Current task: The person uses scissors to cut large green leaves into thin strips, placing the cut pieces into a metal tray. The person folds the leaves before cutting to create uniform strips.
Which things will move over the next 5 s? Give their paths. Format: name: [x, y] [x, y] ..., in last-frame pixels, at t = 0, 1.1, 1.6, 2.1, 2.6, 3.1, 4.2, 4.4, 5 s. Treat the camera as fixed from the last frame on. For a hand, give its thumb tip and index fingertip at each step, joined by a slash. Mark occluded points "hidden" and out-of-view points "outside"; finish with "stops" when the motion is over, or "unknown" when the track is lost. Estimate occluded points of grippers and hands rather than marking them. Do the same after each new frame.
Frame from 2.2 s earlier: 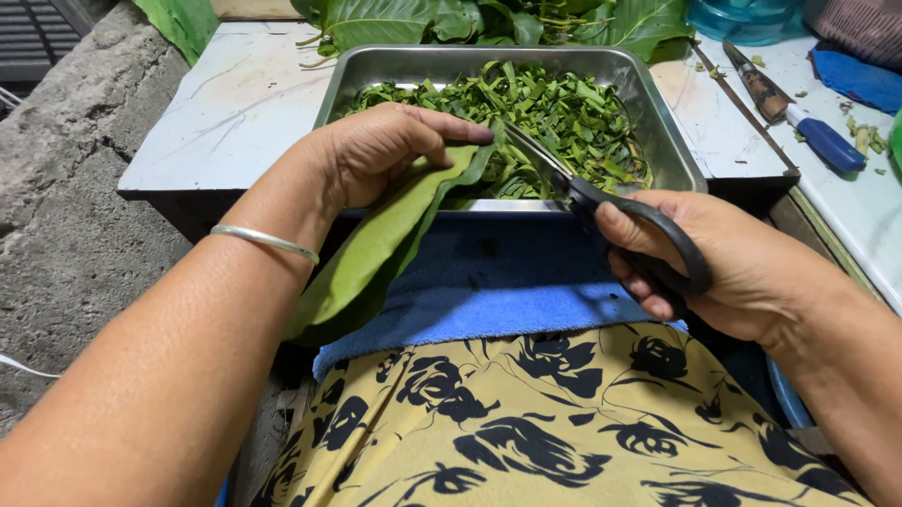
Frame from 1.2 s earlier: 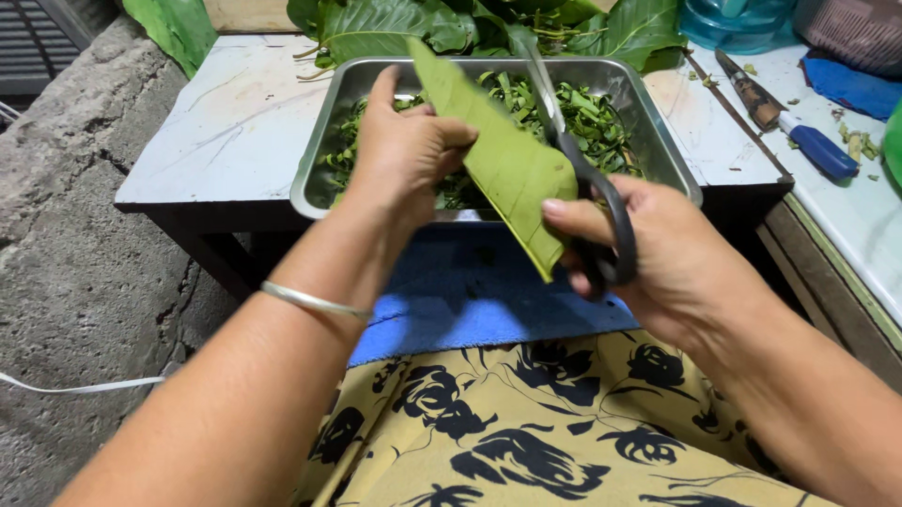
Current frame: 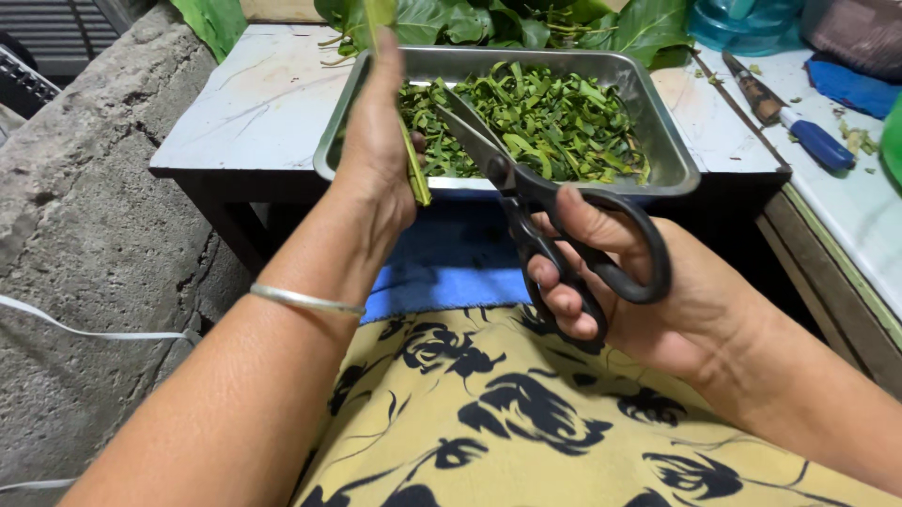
black-handled scissors: [536, 204] [587, 267] [600, 283] [592, 279] [588, 266] [583, 271] [570, 268] [563, 272] [570, 270]
large folded green leaf: [397, 106] [386, 108] [370, 100] [387, 100] [386, 105] [390, 108] [419, 141] [418, 143] [436, 157]
left hand: [384, 46]/[401, 83] [349, 120]/[381, 125] [336, 110]/[366, 118] [351, 112]/[380, 122] [351, 111]/[381, 125] [356, 109]/[382, 123] [423, 106]/[424, 131] [422, 109]/[425, 128] [442, 125]/[452, 126]
right hand: [573, 188]/[543, 231] [673, 241]/[584, 314] [701, 253]/[601, 324] [699, 253]/[596, 318] [683, 238]/[591, 305] [677, 247]/[586, 312] [631, 248]/[562, 312] [627, 261]/[568, 317] [645, 233]/[561, 323]

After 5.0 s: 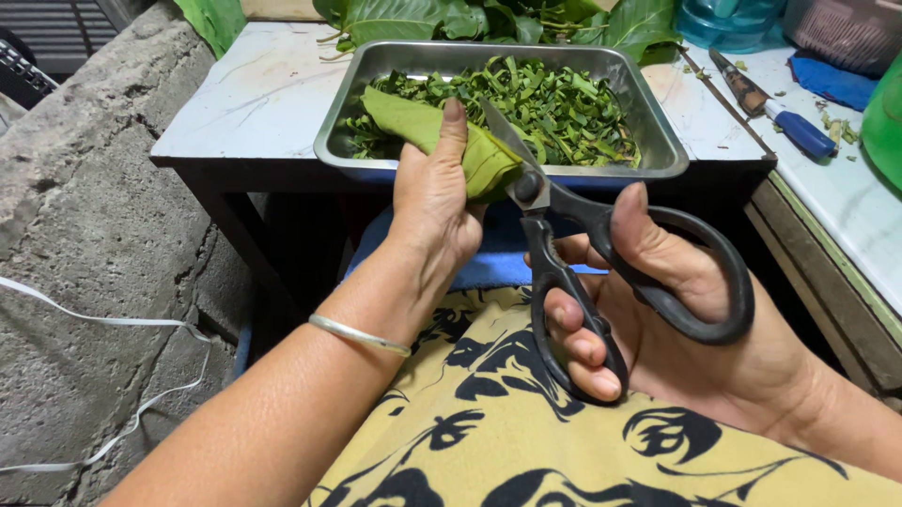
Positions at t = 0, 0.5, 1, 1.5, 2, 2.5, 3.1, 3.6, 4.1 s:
black-handled scissors: [567, 225] [574, 224] [573, 198] [557, 208] [518, 172] [517, 159] [538, 205] [561, 208] [549, 216]
large folded green leaf: [440, 135] [457, 135] [449, 131] [465, 138] [441, 142] [429, 157] [443, 167] [449, 149] [444, 165]
left hand: [446, 102]/[456, 107] [468, 109]/[462, 121] [461, 118]/[468, 114] [467, 145]/[471, 139] [448, 147]/[448, 138] [441, 137]/[440, 135] [442, 149]/[448, 152] [453, 114]/[459, 120] [452, 134]/[458, 140]
right hand: [637, 188]/[557, 277] [609, 195]/[580, 264] [605, 188]/[577, 244] [568, 195]/[565, 244] [522, 156]/[523, 199] [522, 133]/[521, 181] [560, 194]/[547, 249] [583, 203]/[572, 263] [554, 240]/[563, 265]

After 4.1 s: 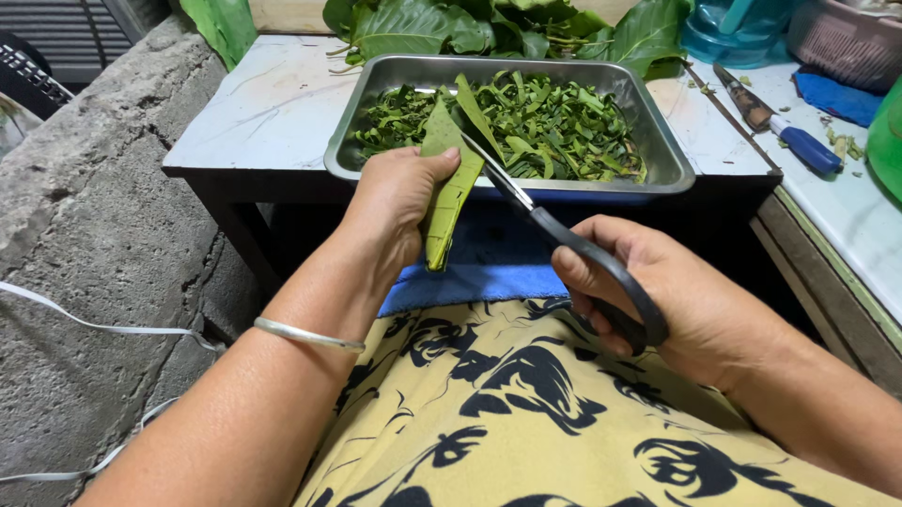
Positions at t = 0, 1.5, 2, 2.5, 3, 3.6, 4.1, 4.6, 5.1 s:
black-handled scissors: [552, 228] [525, 177] [530, 216] [522, 217] [503, 189] [530, 206] [531, 215] [522, 209] [529, 214]
large folded green leaf: [448, 176] [427, 158] [424, 169] [431, 192] [423, 186] [422, 174] [429, 186] [432, 193] [423, 184]
left hand: [456, 146]/[462, 152] [428, 122]/[434, 132] [428, 138]/[423, 147] [431, 157]/[431, 157] [426, 153]/[427, 158] [422, 131]/[414, 128] [437, 158]/[433, 137] [441, 167]/[441, 147] [429, 156]/[422, 139]
right hand: [558, 252]/[567, 277] [540, 158]/[543, 211] [529, 225]/[545, 256] [514, 251]/[527, 239] [495, 208]/[506, 210] [543, 204]/[557, 261] [532, 229]/[549, 255] [523, 208]/[540, 242] [544, 216]/[551, 254]

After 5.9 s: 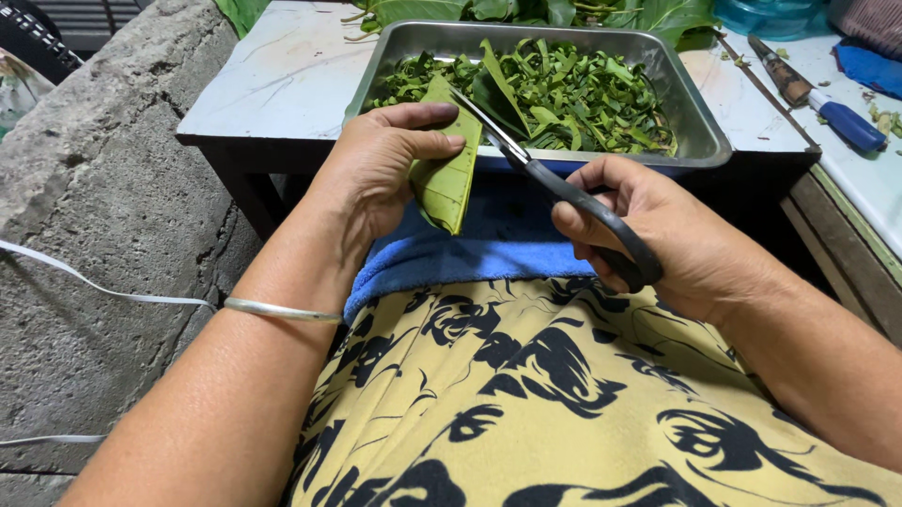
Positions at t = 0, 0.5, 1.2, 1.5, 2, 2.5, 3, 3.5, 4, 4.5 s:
black-handled scissors: [555, 186] [542, 165] [554, 168] [547, 187] [549, 186] [540, 175] [534, 165] [551, 190] [553, 195] [554, 182]
left hand: [460, 136]/[462, 105] [469, 145]/[472, 115] [450, 130]/[450, 103] [449, 127]/[449, 103] [461, 137]/[460, 114] [466, 142]/[469, 118] [463, 140]/[463, 122] [451, 126]/[450, 112] [460, 132]/[460, 115] [471, 139]/[473, 124]
right hand: [553, 211]/[562, 202] [547, 175]/[557, 189] [566, 165]/[565, 201] [560, 203]/[560, 217] [554, 204]/[559, 209] [541, 189]/[549, 199] [531, 177]/[540, 179] [567, 198]/[549, 211] [568, 212]/[558, 211] [562, 194]/[558, 192]

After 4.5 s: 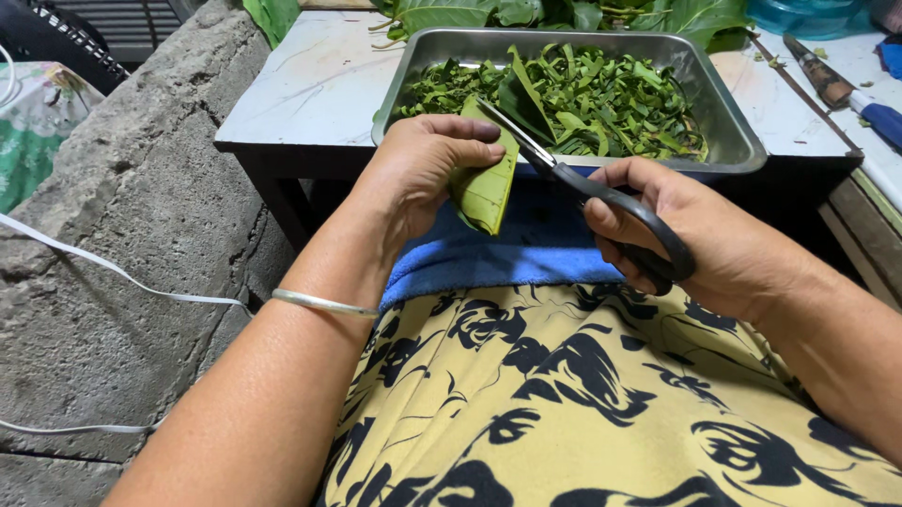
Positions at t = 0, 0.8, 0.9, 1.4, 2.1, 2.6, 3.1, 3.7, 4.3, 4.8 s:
black-handled scissors: [581, 189] [567, 168] [568, 165] [581, 191] [572, 185] [556, 172] [563, 180] [578, 196] [574, 195] [568, 182]
large folded green leaf: [485, 169] [476, 171] [482, 160] [468, 146] [471, 164] [471, 165] [466, 156] [463, 160] [463, 153] [472, 148]
left hand: [497, 145]/[498, 130] [493, 145]/[495, 128] [490, 140]/[490, 118] [476, 135]/[478, 115] [479, 150]/[484, 130] [479, 156]/[486, 135] [472, 142]/[477, 124] [471, 145]/[472, 130] [476, 140]/[473, 123] [491, 157]/[485, 141]
right hand: [589, 201]/[584, 198] [566, 179]/[569, 176] [577, 163]/[580, 176] [592, 195]/[579, 206] [577, 206]/[574, 193] [555, 187]/[554, 176] [568, 177]/[564, 189] [611, 200]/[579, 210] [583, 215]/[577, 204] [576, 194]/[574, 188]

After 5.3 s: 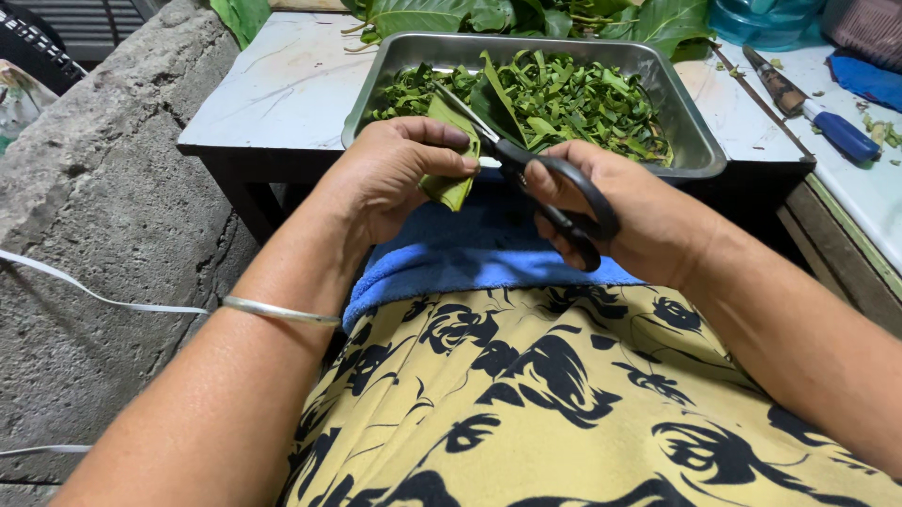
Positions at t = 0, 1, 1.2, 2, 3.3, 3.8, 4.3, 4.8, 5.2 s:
black-handled scissors: [527, 169] [561, 182] [558, 191] [560, 176] [535, 146] [549, 126] [544, 132] [529, 154] [524, 147]
large folded green leaf: [451, 155] [421, 89] [446, 104] [461, 124] [444, 103] [449, 77] [457, 82] [438, 111] [432, 97]
left hand: [468, 160]/[462, 143] [430, 108]/[423, 96] [445, 127]/[446, 111] [446, 143]/[449, 119] [428, 121]/[434, 103] [434, 92]/[436, 84] [439, 100]/[443, 91] [419, 128]/[423, 119] [413, 117]/[418, 107]
right hand: [532, 167]/[533, 182] [595, 184]/[575, 226] [582, 195]/[567, 236] [583, 179]/[560, 198] [542, 147]/[537, 157] [572, 115]/[558, 167] [557, 129]/[541, 153] [537, 157]/[533, 166] [550, 138]/[524, 163]

